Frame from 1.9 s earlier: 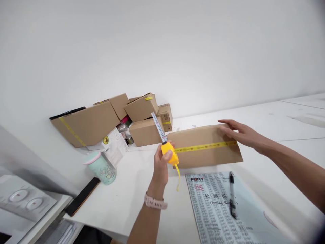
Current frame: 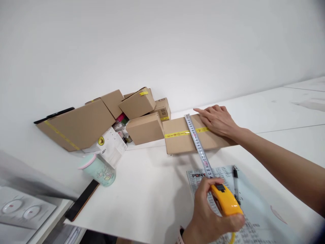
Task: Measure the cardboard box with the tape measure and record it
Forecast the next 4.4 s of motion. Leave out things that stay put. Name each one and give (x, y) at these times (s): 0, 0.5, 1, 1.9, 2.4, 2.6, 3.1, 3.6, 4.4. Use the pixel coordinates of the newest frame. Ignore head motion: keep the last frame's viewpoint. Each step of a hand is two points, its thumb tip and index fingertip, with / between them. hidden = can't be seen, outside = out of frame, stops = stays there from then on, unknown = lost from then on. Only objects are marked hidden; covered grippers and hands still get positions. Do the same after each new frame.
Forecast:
cardboard box with yellow tape stripe: (199, 134) (200, 148) stops
yellow tape measure: (226, 201) (214, 217) (202, 180) (189, 141) stops
black and clear pen: (236, 184) (236, 184) (236, 184) (251, 195) outside (280, 194) (263, 169) (257, 170) (255, 170)
left hand: (246, 224)/(223, 183) outside/(213, 197) unknown
right hand: (202, 116)/(194, 112) (216, 156)/(208, 145) (277, 139)/(262, 157) (248, 186)/(243, 185) (285, 177)/(283, 187) (246, 175)/(238, 173) (228, 169)/(238, 176) stops

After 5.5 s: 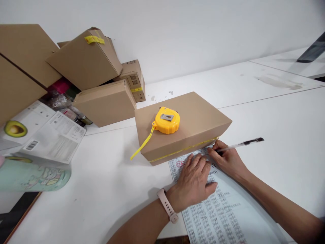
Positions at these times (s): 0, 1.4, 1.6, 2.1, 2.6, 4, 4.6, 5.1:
black and clear pen: (236, 146) (236, 145) (238, 145) (239, 145) (237, 146) (237, 144) (257, 152) (221, 166)
left hand: (218, 184)/(211, 165) (218, 184)/(212, 165) (218, 184)/(212, 165) (218, 184)/(212, 165) (218, 184)/(212, 166) (218, 184)/(211, 165) (218, 181)/(214, 166) (181, 130)/(160, 111)
right hand: (207, 148)/(214, 154) (209, 148)/(216, 154) (209, 147)/(216, 153) (208, 147)/(217, 153) (208, 147)/(216, 153) (209, 147)/(216, 152) (221, 146)/(227, 151) (233, 147)/(225, 144)

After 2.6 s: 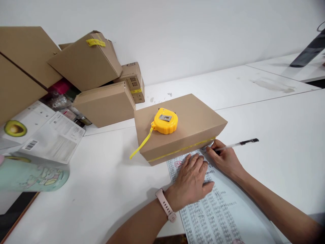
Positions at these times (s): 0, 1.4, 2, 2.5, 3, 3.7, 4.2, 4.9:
yellow tape measure: (166, 121) (166, 121) (166, 121) (163, 120) (190, 137) (110, 131) (123, 127) (124, 132)
black and clear pen: (232, 146) (232, 145) (251, 152) (218, 166) (218, 163) stops
left hand: (215, 183)/(209, 165) (215, 183)/(208, 165) (214, 180)/(211, 166) (179, 130)/(159, 112) (234, 154)/(195, 126) (98, 127)/(113, 132) (115, 121)/(127, 127) (114, 126)/(128, 131)
right hand: (205, 147)/(212, 153) (207, 147)/(213, 152) (217, 146)/(223, 152) (229, 147)/(221, 144) (265, 137)/(225, 152) (214, 96)/(216, 105) (199, 104)/(201, 112) (198, 104)/(205, 112)

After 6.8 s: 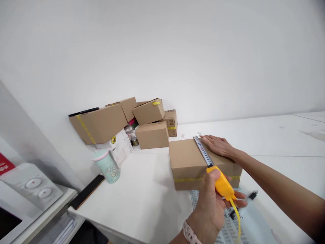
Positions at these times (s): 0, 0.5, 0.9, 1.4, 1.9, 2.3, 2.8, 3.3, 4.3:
cardboard box with yellow tape stripe: (202, 164) (202, 164) (202, 164) (205, 162) (207, 152) (207, 151) (205, 146) stops
yellow tape measure: (221, 184) (229, 188) (228, 189) (170, 188) (167, 165) (167, 162) (194, 184) (216, 195) (221, 205)
left hand: (217, 169)/(224, 175) (223, 173)/(228, 177) (223, 177)/(228, 178) (175, 183)/(171, 177) (173, 160)/(170, 155) (174, 158)/(170, 153) (205, 181)/(195, 169) (225, 189)/(217, 180) (236, 205)/(219, 188)
right hand: (204, 137)/(199, 137) (200, 138)/(196, 139) (202, 134)/(197, 136) (249, 155)/(232, 158) (226, 141)/(229, 131) (224, 133)/(226, 128) (217, 127)/(215, 128) (219, 131)/(205, 124) (217, 133)/(201, 128)

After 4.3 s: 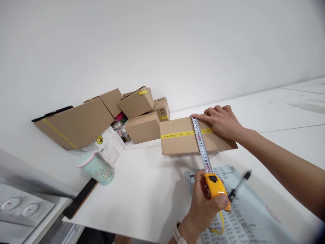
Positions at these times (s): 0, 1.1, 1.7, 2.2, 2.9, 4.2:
cardboard box with yellow tape stripe: (197, 135) (197, 148) stops
yellow tape measure: (217, 191) outside (176, 161) (179, 141) stops
black and clear pen: (239, 186) (239, 186) (239, 186) (278, 196) (242, 163) (230, 160)
left hand: (234, 199)/(215, 178) outside/(214, 234) (187, 177)/(172, 150) (188, 150)/(185, 136) (239, 225)/(228, 189) (239, 223)/(228, 189)
right hand: (210, 118)/(192, 115) (263, 184)/(258, 190) (257, 183)/(240, 181) (262, 185)/(267, 191) (230, 174)/(232, 177) (226, 173)/(233, 180)

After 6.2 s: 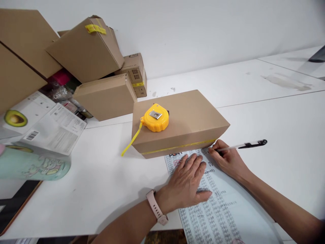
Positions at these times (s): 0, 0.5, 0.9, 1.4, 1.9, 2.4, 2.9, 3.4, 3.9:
yellow tape measure: (156, 118) (156, 118) (156, 118) (156, 118) (156, 118) (156, 118) (156, 118) (156, 118) (165, 119)
black and clear pen: (238, 146) (238, 146) (238, 146) (238, 146) (239, 145) (238, 146) (237, 146) (221, 168) (221, 168)
right hand: (208, 149)/(215, 154) (208, 148)/(214, 154) (209, 149)/(215, 154) (209, 149)/(216, 154) (209, 148)/(216, 153) (210, 148)/(216, 153) (211, 147)/(218, 153) (225, 153)/(215, 148) (258, 144)/(248, 138)

